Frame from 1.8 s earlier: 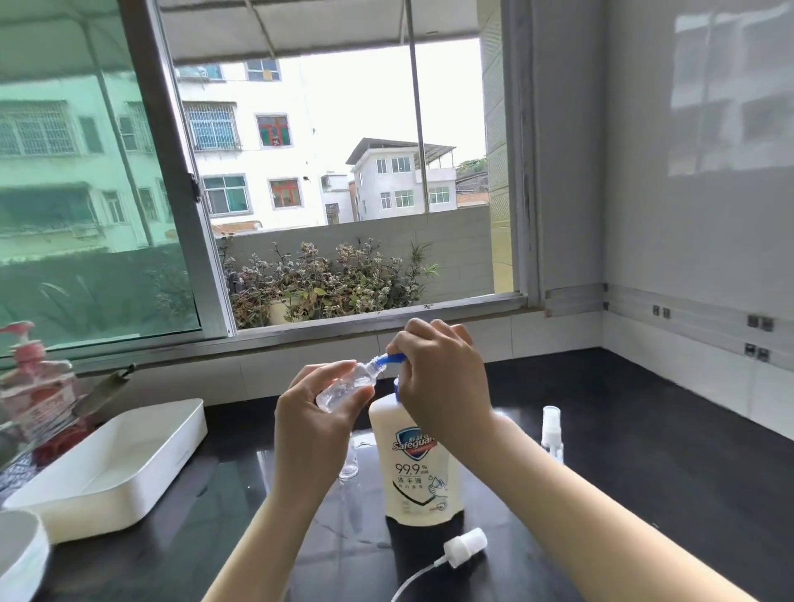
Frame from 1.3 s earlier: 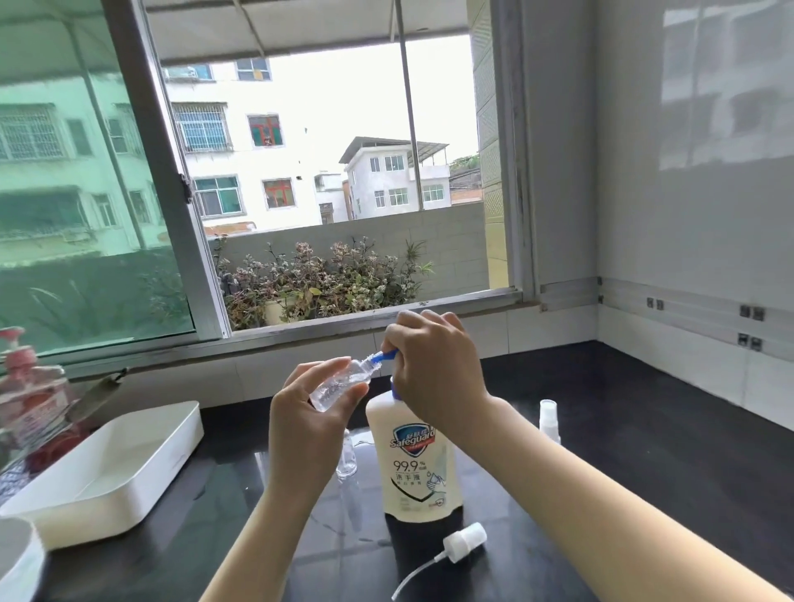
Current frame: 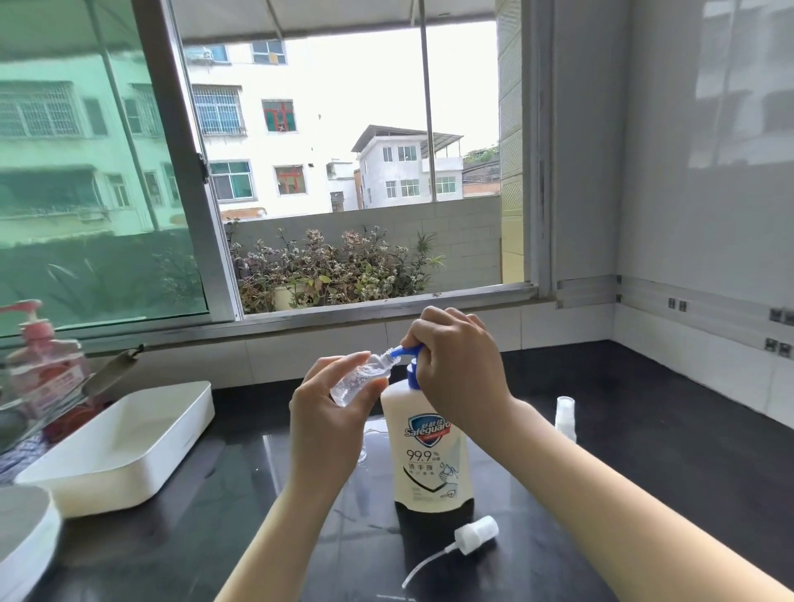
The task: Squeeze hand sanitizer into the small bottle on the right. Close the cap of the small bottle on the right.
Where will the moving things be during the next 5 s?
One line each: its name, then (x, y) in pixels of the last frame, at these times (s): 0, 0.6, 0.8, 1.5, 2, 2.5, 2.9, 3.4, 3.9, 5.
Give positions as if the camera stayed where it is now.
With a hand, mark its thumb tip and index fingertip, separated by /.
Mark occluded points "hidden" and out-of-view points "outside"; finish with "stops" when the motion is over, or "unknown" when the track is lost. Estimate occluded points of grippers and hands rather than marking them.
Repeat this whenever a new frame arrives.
small clear bottle: (360, 379) (359, 370) (360, 378) (359, 371) (359, 373) (361, 376) (361, 372) (371, 377) (370, 430) (428, 504)
white spray cap with tube: (473, 535) (473, 535) (473, 535) (473, 535) (473, 535) (473, 535) (473, 535) (473, 535) (473, 535) (493, 441)
left hand: (385, 375)/(371, 349) (385, 368)/(368, 340) (385, 374)/(371, 348) (387, 368)/(369, 342) (388, 371)/(370, 344) (387, 374)/(370, 347) (389, 370)/(367, 341) (396, 374)/(364, 343) (386, 437)/(376, 423) (441, 508)/(432, 479)
right hand: (427, 342)/(411, 352) (426, 322)/(405, 337) (427, 356)/(411, 357) (423, 338)/(409, 345) (426, 360)/(410, 355) (422, 358)/(407, 354) (425, 349)/(408, 347) (430, 363)/(410, 325) (449, 497)/(455, 484) (481, 459)/(472, 428)

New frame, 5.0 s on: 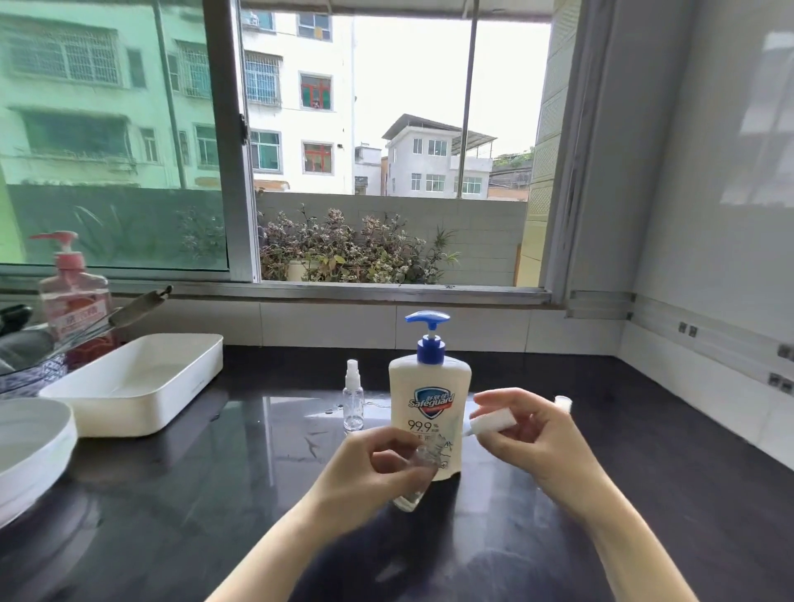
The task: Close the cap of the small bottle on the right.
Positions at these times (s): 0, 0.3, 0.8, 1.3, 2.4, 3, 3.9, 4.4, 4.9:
small clear bottle: (419, 472) (429, 489) (442, 505) stops
white spray cap with tube: (489, 423) (447, 435) (456, 448) (454, 455) (445, 454) (447, 456) (445, 459) (446, 458) (454, 449)
left hand: (431, 477)/(427, 449) (439, 487)/(437, 461) (443, 497)/(443, 470) (447, 507)/(442, 475) (448, 505)/(439, 474) (445, 507)/(435, 473) (447, 513)/(440, 476) (447, 505)/(444, 473) (451, 510)/(437, 482)
right hand: (476, 438)/(472, 407) (439, 456)/(434, 423) (441, 473)/(442, 445) (429, 491)/(442, 437) (441, 472)/(432, 418) (434, 476)/(430, 426) (438, 476)/(427, 423) (439, 478)/(429, 428) (435, 473)/(442, 427)

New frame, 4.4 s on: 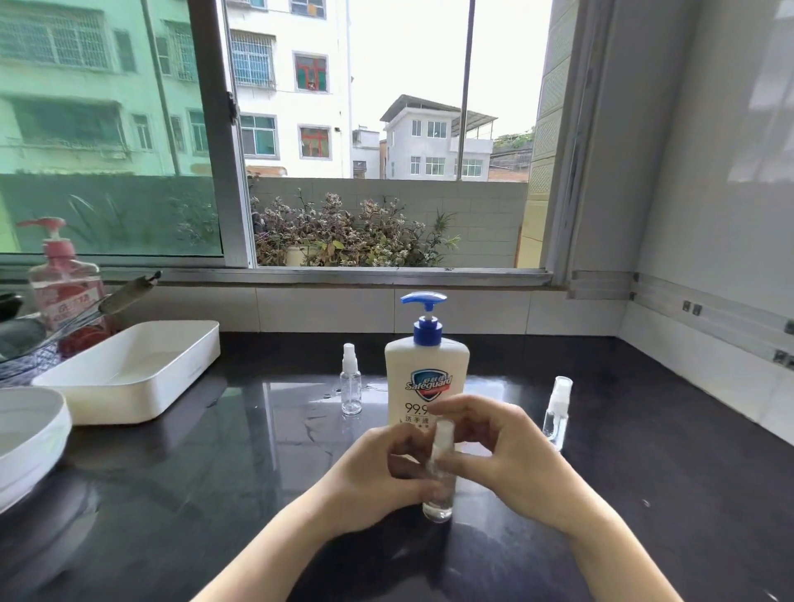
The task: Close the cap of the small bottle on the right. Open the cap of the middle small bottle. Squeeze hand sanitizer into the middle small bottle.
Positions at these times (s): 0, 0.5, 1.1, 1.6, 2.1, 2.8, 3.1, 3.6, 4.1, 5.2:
small clear bottle: (438, 492) (442, 489) (609, 415) (592, 423) stops
white spray cap with tube: (443, 441) (449, 432) (619, 371) (599, 388) stops
small clear bottle: (350, 392) (350, 392) (350, 392) (350, 392) (346, 381) (378, 438) (395, 456) (388, 452) (394, 450) (360, 421)
white spray cap with tube: (349, 357) (349, 357) (349, 357) (349, 357) (349, 357) (417, 404) (434, 406) (438, 415) (442, 416) (493, 494)
left hand: (445, 487)/(442, 456) (449, 492)/(435, 465) (390, 409)/(399, 410) (364, 390)/(371, 382) (358, 382)/(318, 353) (419, 438)/(404, 409) (423, 456)/(416, 423) (423, 449)/(420, 420) (426, 450)/(418, 411) (383, 406)/(371, 384)
right hand: (436, 461)/(426, 411) (432, 456)/(439, 410) (598, 382)/(608, 361) (590, 373)/(606, 338) (477, 341)/(471, 309) (383, 411)/(412, 413) (404, 420)/(421, 422) (422, 439)/(418, 401) (419, 424)/(422, 415) (473, 511)/(480, 489)

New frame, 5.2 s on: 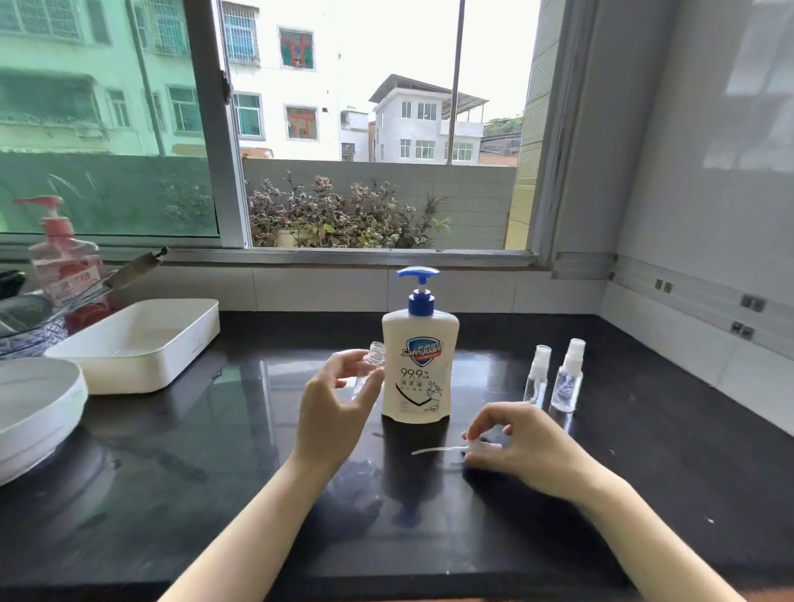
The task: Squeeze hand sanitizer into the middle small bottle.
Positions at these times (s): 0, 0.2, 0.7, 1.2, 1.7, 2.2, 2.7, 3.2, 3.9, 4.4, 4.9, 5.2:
small clear bottle: (365, 374) (364, 365) (376, 305) (379, 296) (375, 293) (373, 294) (373, 299) (372, 299) (370, 286) (371, 288) (371, 294) (372, 285)
left hand: (381, 369)/(370, 351) (378, 363)/(366, 343) (390, 306)/(373, 287) (396, 293)/(376, 269) (394, 291)/(377, 264) (392, 293)/(378, 266) (393, 297)/(379, 271) (393, 298)/(380, 271) (390, 287)/(381, 260) (389, 290)/(380, 263) (389, 295)/(381, 268) (389, 287)/(381, 260)
right hand: (461, 459)/(467, 441) (460, 432)/(467, 415) (443, 274)/(414, 262) (438, 277)/(413, 264) (431, 260)/(410, 266) (431, 267)/(408, 272) (434, 278)/(408, 277) (433, 278)/(408, 280) (434, 264)/(407, 269) (431, 266)/(408, 271) (430, 273)/(408, 277) (431, 262)/(408, 271)

